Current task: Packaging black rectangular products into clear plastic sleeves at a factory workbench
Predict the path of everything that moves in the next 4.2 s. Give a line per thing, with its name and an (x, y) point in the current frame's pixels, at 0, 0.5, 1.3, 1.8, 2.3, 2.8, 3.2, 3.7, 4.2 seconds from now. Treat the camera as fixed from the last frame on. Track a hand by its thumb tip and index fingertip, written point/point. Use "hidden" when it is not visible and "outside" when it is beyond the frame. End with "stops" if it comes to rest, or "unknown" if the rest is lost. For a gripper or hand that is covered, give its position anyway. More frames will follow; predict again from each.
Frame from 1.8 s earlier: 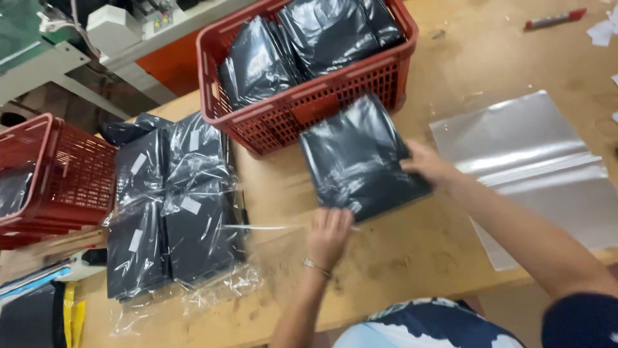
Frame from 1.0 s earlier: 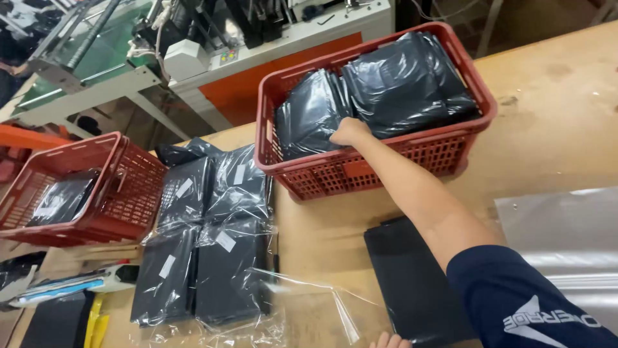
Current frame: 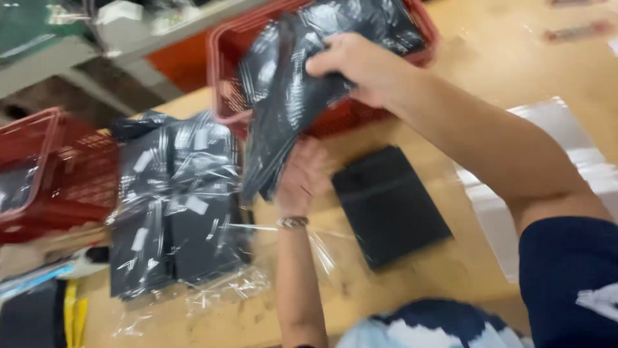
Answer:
folded black plastic bag bundle: (288, 102) (392, 198) (391, 201) (381, 201) (392, 202) (390, 203) (382, 201) (379, 199) (392, 205)
left hand: (271, 175)/(319, 154) (351, 196)/(341, 188) (346, 194)/(340, 195) (345, 198)/(332, 193) (349, 197)/(336, 192) (353, 203)/(338, 195) (345, 201)/(332, 196) (345, 201)/(331, 196) (371, 271)/(357, 248)
right hand: (308, 70)/(309, 61) (427, 219)/(432, 214) (418, 193)/(419, 180) (404, 199)/(419, 193) (424, 210)/(434, 210) (418, 202)/(430, 203) (412, 198)/(422, 199) (411, 196)/(417, 197) (429, 221)/(436, 221)

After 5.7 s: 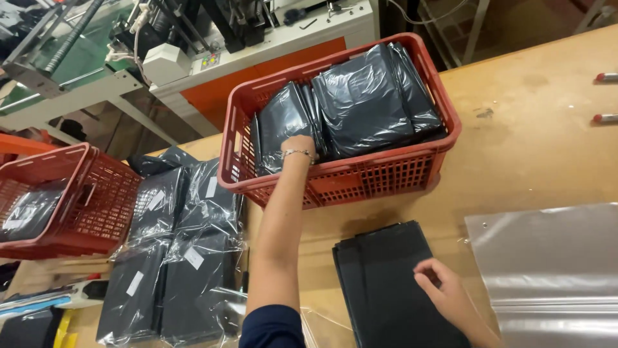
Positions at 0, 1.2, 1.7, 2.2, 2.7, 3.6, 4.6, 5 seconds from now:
folded black plastic bag bundle: (287, 124) (390, 276) (389, 279) (391, 282) (391, 284) (386, 290) (390, 285) (394, 282)
left hand: (314, 154)/(306, 150) (357, 306)/(354, 308) (356, 284)/(341, 287) (343, 278)/(343, 277) (343, 279)/(344, 276) (340, 277)/(347, 288) (355, 314)/(344, 298) outside/(348, 336)
right hand: (417, 275)/(414, 273) (411, 253)/(415, 239) (426, 246)/(430, 249) (415, 247)/(416, 259) (409, 262)/(415, 262) (407, 277)/(412, 269) (412, 265)/(417, 255) (427, 290)/(441, 280)

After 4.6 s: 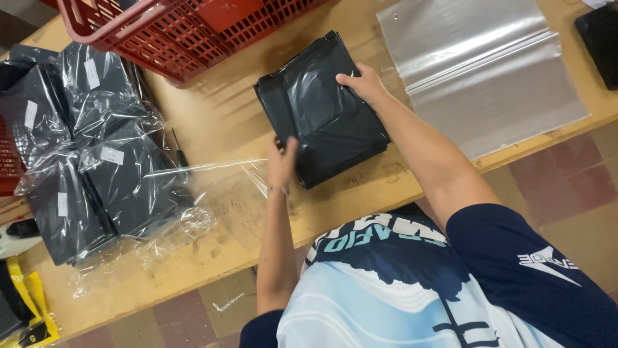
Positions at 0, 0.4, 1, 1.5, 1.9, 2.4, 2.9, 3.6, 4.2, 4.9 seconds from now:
stack of folded black plastic bags: (323, 109) (325, 107) (324, 108) (323, 109) (322, 108) (322, 108) (327, 115) (345, 148) stops
clear plastic sleeve: (222, 201) (222, 201) (222, 201) (222, 201) (222, 201) (222, 201) (222, 201) (222, 183) (212, 197) (319, 142)
left hand: (295, 143)/(283, 137) (315, 189)/(296, 168) (315, 184)/(298, 171) (310, 183)/(300, 181) (307, 183)/(301, 181) (307, 182)/(302, 180) (313, 179)/(306, 171) (283, 188)/(263, 170) (238, 171)/(235, 164) (315, 188)/(316, 193)
right hand: (337, 78)/(341, 70) (355, 97)/(367, 89) (357, 104)/(365, 91) (360, 102)/(367, 92) (360, 101)/(367, 91) (358, 104)/(368, 92) (342, 133)/(361, 120) (305, 181)/(296, 153) (254, 165)/(253, 164) (357, 115)/(355, 111)

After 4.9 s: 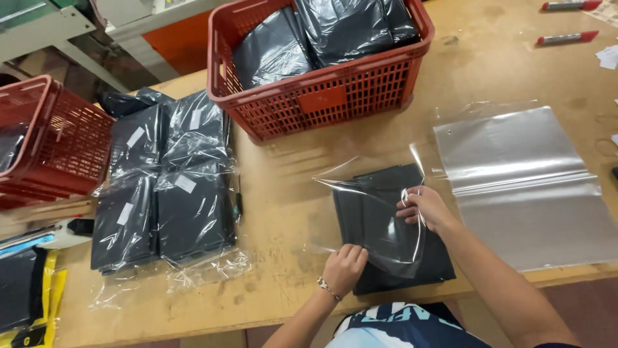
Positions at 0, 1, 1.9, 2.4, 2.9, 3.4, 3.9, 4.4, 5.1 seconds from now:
clear plastic sleeve: (372, 213) (381, 196) (383, 181) (371, 125) (368, 142) (369, 154) (391, 156) stops
left hand: (362, 252)/(362, 257) (393, 241)/(389, 240) (327, 221)/(326, 221) (321, 175)/(316, 175) (322, 190)/(325, 188) (347, 206)/(344, 208) (347, 192)/(348, 193) (357, 197)/(347, 193) (362, 184)/(348, 191)
right hand: (408, 199)/(406, 195) (418, 237)/(421, 237) (444, 202)/(448, 203) (425, 129)/(432, 132) (412, 166)/(408, 162) (409, 181)/(408, 180) (439, 176)/(430, 187) (421, 187)/(435, 183) (426, 179)/(440, 189)

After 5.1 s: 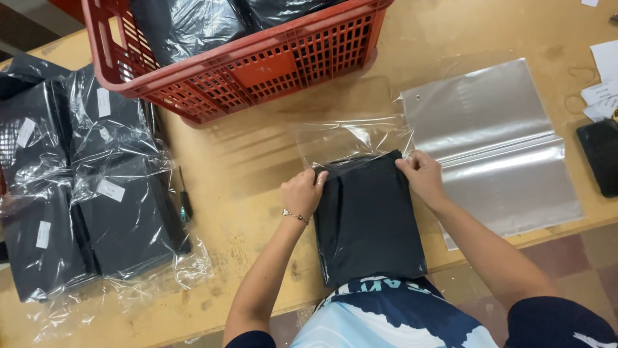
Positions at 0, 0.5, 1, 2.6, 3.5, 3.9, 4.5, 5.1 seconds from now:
stack of folded black plastic bags: (369, 220) (367, 221) (366, 227) (299, 184) (312, 184) stops
clear plastic sleeve: (352, 140) (352, 150) (355, 160) (315, 194) hidden hidden (319, 186) (328, 194)
small white paper label: hidden hidden hidden outside outside outside (362, 245) (291, 169)
left hand: (326, 174)/(312, 183) (313, 195)/(306, 198) (307, 209)/(304, 211) unknown
right hand: (396, 160)/(411, 171) (409, 165)/(416, 166) (402, 182)/(391, 170) (387, 155)/(386, 153) (593, 93)/(612, 86) (603, 91)/(612, 90) (367, 237)/(353, 228) (420, 212)/(415, 208)

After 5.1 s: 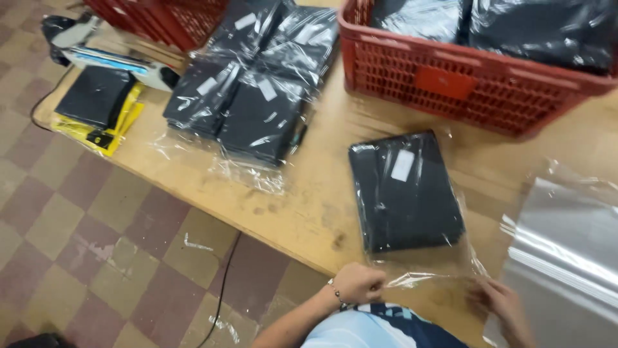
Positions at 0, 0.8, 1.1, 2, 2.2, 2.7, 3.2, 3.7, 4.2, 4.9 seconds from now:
stack of folded black plastic bags: (405, 193) (376, 205) (309, 157) (298, 34) stops
clear plastic sleeve: (410, 208) (377, 209) (307, 169) (295, 42) stops
small white paper label: (403, 165) (338, 135) (313, 123) (303, 13) stops
folded black plastic bag bundle: (541, 29) (541, 29) (541, 29) (541, 29) (541, 29) (541, 29) (543, 11) outside (433, 133) (382, 184)
left hand: (381, 289)/(373, 283) (340, 233)/(341, 224) (259, 178)/(258, 160) (256, 187)/(255, 176) (287, 184)/(289, 175) (518, 61)/(521, 56) (546, 83)/(546, 36) outside (477, 183)/(486, 179) (334, 205)/(326, 202)
right hand: (477, 284)/(473, 279) (404, 234)/(398, 236) (343, 186)/(344, 184) (310, 90)/(319, 79) (347, 126)/(347, 121) (567, 59)/(597, 54) (589, 16)/(589, 35) outside/(593, 16) (515, 93)/(475, 88) (396, 218)/(409, 220)

